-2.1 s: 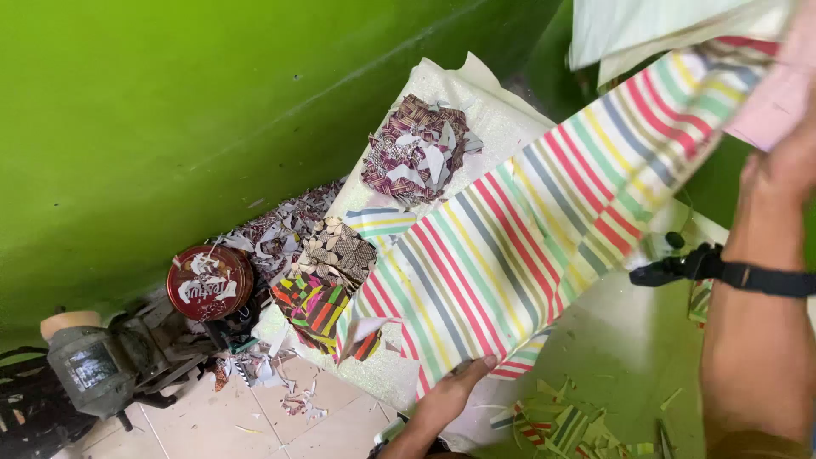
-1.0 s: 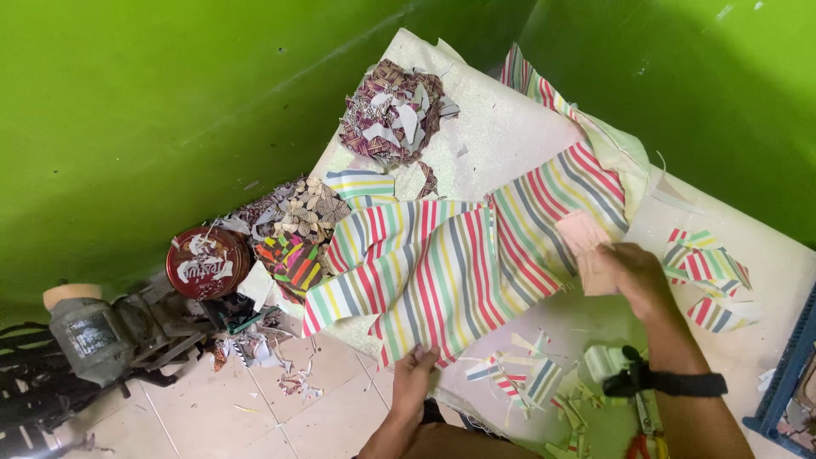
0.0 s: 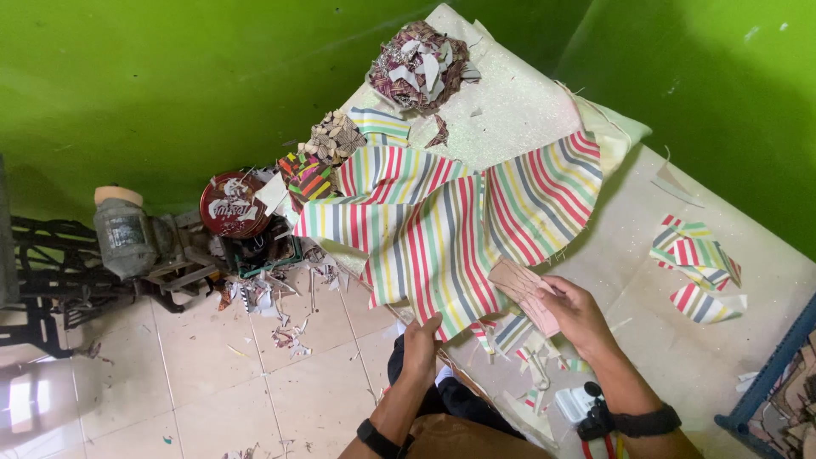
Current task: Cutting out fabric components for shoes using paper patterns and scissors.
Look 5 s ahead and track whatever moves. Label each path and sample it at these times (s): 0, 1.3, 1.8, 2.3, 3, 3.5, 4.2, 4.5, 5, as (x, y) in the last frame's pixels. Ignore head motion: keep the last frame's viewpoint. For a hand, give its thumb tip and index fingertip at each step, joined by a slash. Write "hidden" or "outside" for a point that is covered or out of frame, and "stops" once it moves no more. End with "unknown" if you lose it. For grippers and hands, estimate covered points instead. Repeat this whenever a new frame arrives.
large striped fabric sheet: (453, 227) (462, 219) stops
pink paper pattern: (527, 293) (473, 309) (480, 309) (481, 305) (477, 307) (470, 311) stops
left hand: (437, 316)/(442, 309) (456, 312)/(457, 306) (451, 310)/(455, 305) (450, 305)/(455, 302) (456, 310)/(455, 305) (428, 303)/(444, 302) (455, 310)/(460, 306) (457, 315)/(462, 309) (454, 315)/(460, 315)
right hand: (537, 298)/(531, 288) (476, 297)/(479, 293) (514, 314)/(517, 314) (508, 294)/(511, 292) (502, 297)/(506, 297) (501, 302)/(507, 302) (499, 301)/(504, 302) (498, 301)/(503, 299) (536, 329)/(542, 323)

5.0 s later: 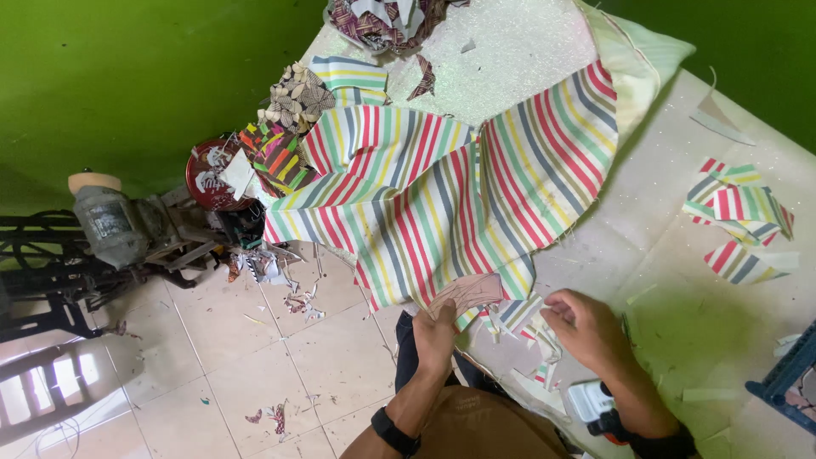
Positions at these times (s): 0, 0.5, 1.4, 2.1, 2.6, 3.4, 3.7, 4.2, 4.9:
large striped fabric sheet: (449, 189) (439, 194) (443, 205) (446, 205) (443, 204) (442, 201) (440, 201) (445, 198) (447, 195)
pink paper pattern: (467, 293) (468, 298) (473, 311) (476, 313) (474, 312) stops
scissors with orange and yellow handles: (620, 405) (627, 385) (593, 422) (526, 369) (526, 366) (530, 367) (525, 362) (529, 357) (523, 354)
left hand: (450, 301)/(458, 300) (448, 308)/(454, 323) (454, 321)/(460, 323) (456, 321)/(462, 330) (456, 321)/(461, 325) (452, 317)/(458, 322) (449, 318)/(457, 314) stops
right hand: (542, 311)/(549, 302) (634, 404)/(650, 399) (610, 450)/(587, 435) (544, 383)/(509, 370) (533, 381)/(514, 379) (533, 380)/(517, 383) (527, 379)/(518, 383) (546, 378)/(513, 371) (524, 376)/(516, 376)

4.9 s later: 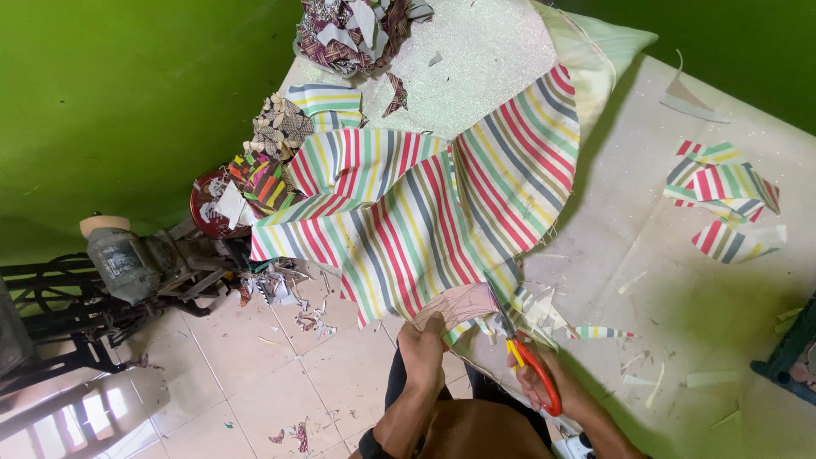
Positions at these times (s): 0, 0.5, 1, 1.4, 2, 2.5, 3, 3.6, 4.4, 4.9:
large striped fabric sheet: (425, 195) (424, 195) (426, 192) (426, 193) (427, 194) (424, 196) (425, 195) (428, 195) (439, 196) (443, 193)
scissors with orange and yellow handles: (516, 344) (519, 334) (525, 335) (520, 330) (561, 344) (524, 282) (511, 266) (507, 266) (593, 312) (573, 288)
left hand: (436, 314)/(445, 312) (439, 314)/(448, 310) (439, 310)/(447, 306) (440, 313)/(447, 312) (437, 313)/(444, 312) (438, 312)/(446, 308) (438, 316)/(443, 306) (455, 307)/(451, 296) (465, 303)/(450, 296) (468, 299)/(451, 294)
right hand: (516, 365)/(512, 366) (522, 356)/(509, 348) (542, 360)/(514, 352) (538, 353)/(509, 343) (574, 390)/(556, 365) (499, 303)/(511, 304) (488, 294)/(506, 292) (486, 296)/(502, 288) (613, 334)/(603, 327) (596, 296)/(587, 307)

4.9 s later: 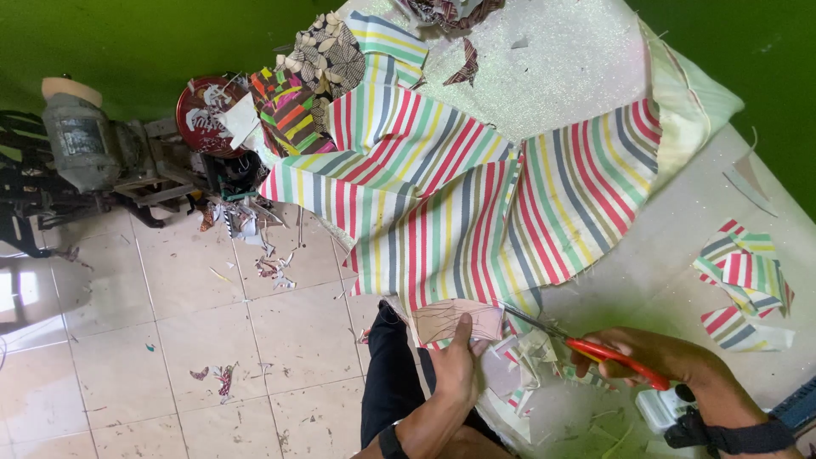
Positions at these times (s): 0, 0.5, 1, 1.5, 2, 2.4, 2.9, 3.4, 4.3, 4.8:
large striped fabric sheet: (474, 201) (481, 199) (484, 201) (485, 201) (483, 202) (485, 200) (490, 202) stops
pink paper pattern: (459, 321) (461, 319) (462, 322) (463, 323) (464, 323) (465, 322) (467, 322) (472, 328) (476, 329) (478, 332)
scissors with orange and yellow handles: (576, 344) (565, 327) (567, 325) (556, 324) (549, 320) (543, 317) (534, 314) (526, 311) (513, 301) (511, 303)
left hand: (465, 319)/(445, 306) (467, 317)/(449, 306) (467, 318)/(449, 308) (468, 320)/(454, 306) (470, 319)/(455, 307) (470, 318)/(453, 304) (473, 318)/(454, 304) (480, 325)/(467, 312) (482, 328)/(480, 315) (485, 330)/(484, 318)
right hand: (607, 365)/(578, 365) (586, 349)/(575, 349) (586, 342)/(582, 347) (582, 336)/(571, 345) (571, 340)/(565, 339) (559, 332)/(561, 333) (546, 331)/(551, 332) (546, 334)/(538, 323) (533, 319)/(524, 312) (537, 321)/(526, 313)

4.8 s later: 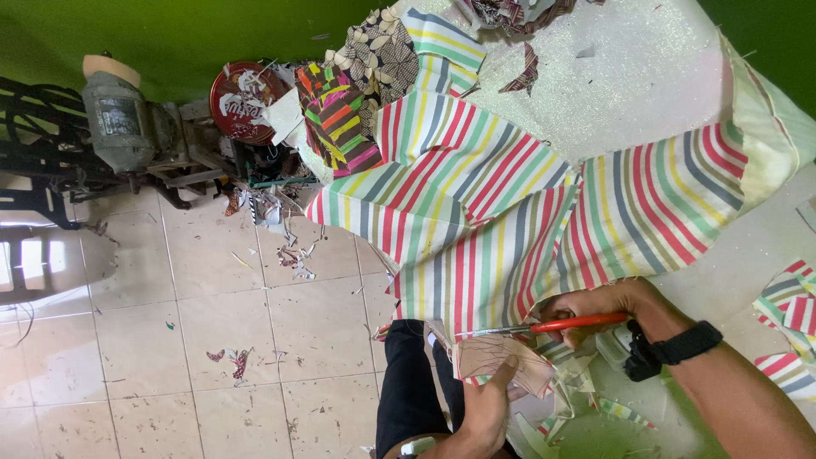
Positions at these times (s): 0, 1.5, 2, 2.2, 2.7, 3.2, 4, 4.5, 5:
large striped fabric sheet: (530, 222) (517, 214) (514, 215) (520, 213) (513, 209) (525, 215) (524, 213) (509, 225) (509, 225)
pink paper pattern: (504, 360) (494, 356) (483, 364) (482, 364) (483, 369) (494, 377) (493, 377) (493, 384) (629, 422)
scissors with orange and yellow handles: (538, 328) (569, 356) (524, 354) (525, 358) (576, 373) (533, 356) (519, 349) (548, 363) (713, 457)
left hand: (512, 359)/(511, 344) (504, 359)/(492, 339) (476, 354)/(480, 349) (466, 353)/(469, 344) (462, 353)/(467, 344) (478, 360)/(481, 351) (475, 361)/(478, 355) (479, 367)/(481, 354) (630, 409)/(633, 388)
right hand: (566, 349)/(553, 338) (555, 381)/(566, 366) (516, 380)/(526, 368) (518, 382)/(532, 375) (589, 395)/(586, 394) (547, 387)/(542, 371) (536, 387)/(539, 363) (548, 410)/(542, 369) outside/(667, 435)

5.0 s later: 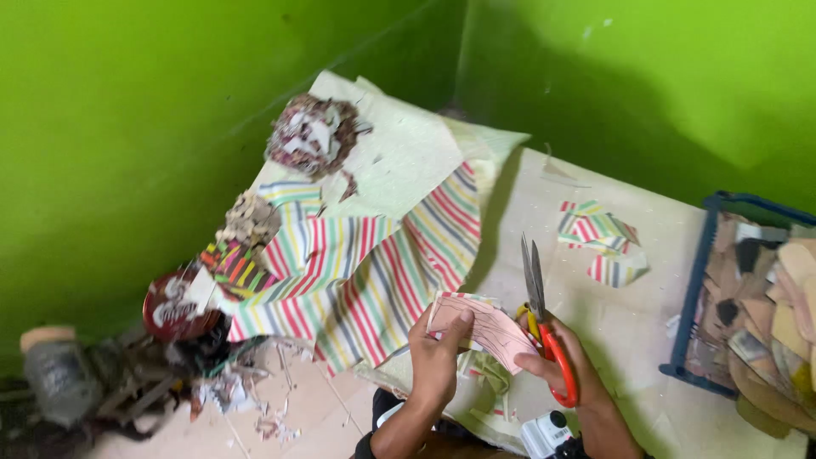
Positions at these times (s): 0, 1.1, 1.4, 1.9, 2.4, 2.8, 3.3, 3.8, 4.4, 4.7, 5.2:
pink paper pattern: (485, 329) (528, 343) (528, 347) (530, 348) (528, 341) (553, 338) (593, 360) (587, 376) (585, 386) (584, 391) (576, 397)
scissors with orange and yellow handles: (543, 325) (610, 406) (613, 415) (618, 423) (622, 440) (590, 453) (617, 456) outside outside outside outside
left hand: (466, 314)/(468, 305) (532, 380)/(556, 346) (559, 381)/(567, 360) (566, 379)/(566, 363) (558, 365)/(561, 360) (587, 368)/(580, 367) (624, 390)/(619, 379) (621, 406)/(610, 393) (619, 414)/(611, 394) (616, 420)/(609, 403) (609, 426)/(601, 413)
right hand: (519, 361)/(521, 330) (559, 387)/(566, 375) (564, 396)/(572, 382) (572, 401)/(586, 391) (590, 455)/(594, 420) outside/(569, 444) outside/(596, 453) outside outside outside outside

